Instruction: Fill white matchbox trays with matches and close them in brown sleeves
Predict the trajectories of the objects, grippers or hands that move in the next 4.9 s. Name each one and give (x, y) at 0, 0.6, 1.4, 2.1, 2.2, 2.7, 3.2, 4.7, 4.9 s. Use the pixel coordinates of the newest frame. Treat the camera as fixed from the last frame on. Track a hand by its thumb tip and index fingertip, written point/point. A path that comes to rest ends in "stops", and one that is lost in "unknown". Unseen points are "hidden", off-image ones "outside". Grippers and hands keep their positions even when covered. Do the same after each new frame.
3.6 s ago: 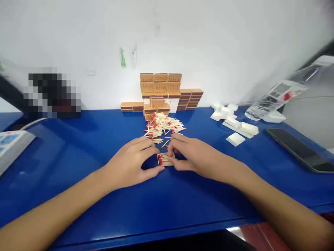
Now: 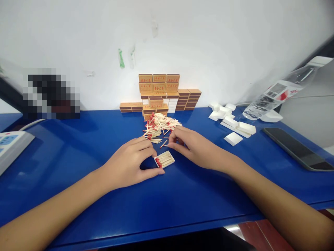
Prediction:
red-tipped match: (168, 145) (163, 155) hidden hidden hidden hidden hidden hidden hidden
red-tipped match: hidden hidden (167, 146) (167, 146) (165, 149) (163, 154) hidden hidden hidden
left hand: (164, 171)/(157, 160) (162, 170)/(155, 160) (161, 168)/(155, 159) (160, 166)/(158, 157) stops
right hand: (169, 144)/(172, 148) (165, 147)/(164, 150) (169, 145)/(169, 147) (172, 144)/(174, 147) (170, 146)/(170, 149) (168, 151)/(168, 154) (173, 141)/(179, 142) (173, 146)/(169, 148) (168, 156)/(161, 157)

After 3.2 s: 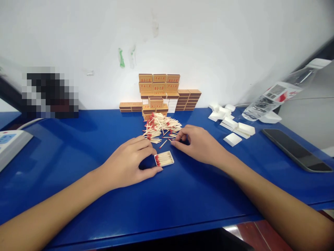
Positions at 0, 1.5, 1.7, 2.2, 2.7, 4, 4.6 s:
white matchbox tray: (164, 159) (165, 158) (163, 158) (163, 158) (164, 156) (168, 153) (168, 152)
white matchbox tray: (232, 139) (232, 139) (232, 139) (232, 139) (233, 138) (208, 125) (208, 125)
brown matchbox sleeve: (195, 91) (195, 91) (195, 91) (195, 91) (195, 91) (195, 91) (169, 128)
left hand: (160, 167)/(157, 158) (160, 165)/(157, 155) (160, 164)/(157, 156) (160, 164)/(157, 156) (162, 166)/(157, 155) (166, 163)/(162, 151) (156, 146)/(152, 120)
right hand: (173, 141)/(179, 143) (173, 146)/(170, 148) (168, 156)/(161, 157) (172, 153)/(166, 156) (229, 141)/(237, 136) unknown

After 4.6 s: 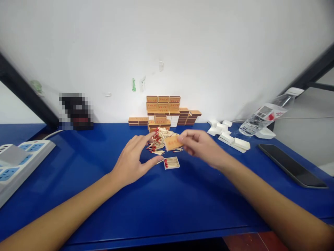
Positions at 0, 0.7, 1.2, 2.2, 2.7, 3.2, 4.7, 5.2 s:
white matchbox tray: (172, 163) (172, 163) (177, 150) (175, 145) hidden hidden hidden hidden
brown matchbox sleeve: (173, 142) (159, 146) (160, 148) (164, 147) (163, 142) (138, 126) (147, 127) (147, 127)
left hand: (162, 158)/(159, 135) (158, 154)/(157, 142) (158, 155)/(157, 144) (160, 157)/(159, 145) (159, 151)/(158, 139) (138, 132)/(137, 127) (150, 148)/(149, 148) (157, 154)/(155, 152)
right hand: (178, 135)/(184, 142) (177, 170)/(176, 157) (183, 155)/(181, 146) (180, 150)/(178, 143) (172, 155)/(170, 132) (179, 147)/(175, 135) (189, 142)/(188, 145) (203, 145)/(210, 144)

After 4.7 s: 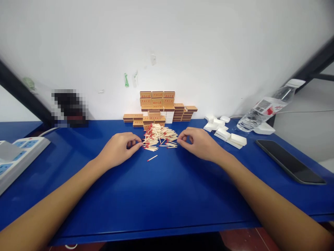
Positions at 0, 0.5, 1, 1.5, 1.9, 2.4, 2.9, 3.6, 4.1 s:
white matchbox tray: hidden (199, 138) (162, 168) stops
small bunch of matches: (171, 145) (171, 145) (170, 146) (169, 147) (173, 151) (173, 151) (174, 151) (165, 160) (162, 168)
left hand: (142, 144)/(141, 145) (147, 150)/(147, 149) (160, 176)/(159, 161) (158, 176)/(156, 165) (157, 174)/(157, 163) (157, 174)/(157, 163) (157, 173)/(158, 162) (157, 174)/(159, 165) (159, 173)/(156, 167)
right hand: (182, 138)/(181, 141) (197, 141)/(204, 140) (167, 163)/(168, 154) (172, 148)/(175, 150) (176, 153)/(180, 154) (177, 153)/(180, 154) (175, 153)/(178, 150) (170, 161)/(175, 163) (165, 170)/(167, 167)

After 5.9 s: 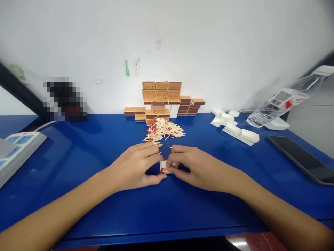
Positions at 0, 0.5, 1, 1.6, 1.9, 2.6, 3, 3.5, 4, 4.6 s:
small bunch of matches: hidden hidden hidden hidden (155, 145) (169, 149) (172, 151) (166, 159) (164, 162) hidden
left hand: (167, 172)/(162, 165) (165, 178)/(160, 167) (163, 177)/(158, 169) (160, 169)/(155, 162) (161, 177)/(157, 168) (159, 174)/(156, 166) (158, 171)/(156, 163) (158, 170)/(156, 162) (159, 172)/(157, 165) (159, 172)/(158, 165)
right hand: (171, 168)/(172, 173) (178, 148)/(179, 150) (167, 156)/(166, 158) (173, 151)/(175, 154) (161, 147)/(164, 147) (169, 150)/(175, 151) (173, 153)/(179, 155) (169, 160)/(175, 161) (168, 163)/(173, 165) (169, 151)/(170, 153)

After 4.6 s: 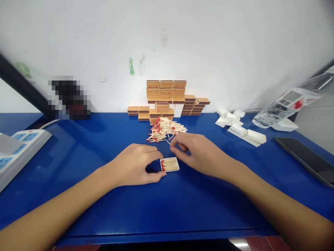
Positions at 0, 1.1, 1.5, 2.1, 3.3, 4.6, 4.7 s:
small bunch of matches: hidden hidden hidden (174, 134) (181, 149) (167, 160) (168, 160)
left hand: (163, 172)/(162, 164) (170, 175)/(156, 172) (168, 173)/(156, 160) (170, 175)/(159, 165) (169, 170)/(163, 157) (167, 169)/(160, 160) (166, 169)/(161, 160)
right hand: (173, 150)/(174, 153) (168, 156)/(177, 165) (176, 150)/(182, 157) (174, 138)/(174, 140) (182, 149)/(188, 154) (171, 161)/(172, 162) (171, 161)/(173, 163)

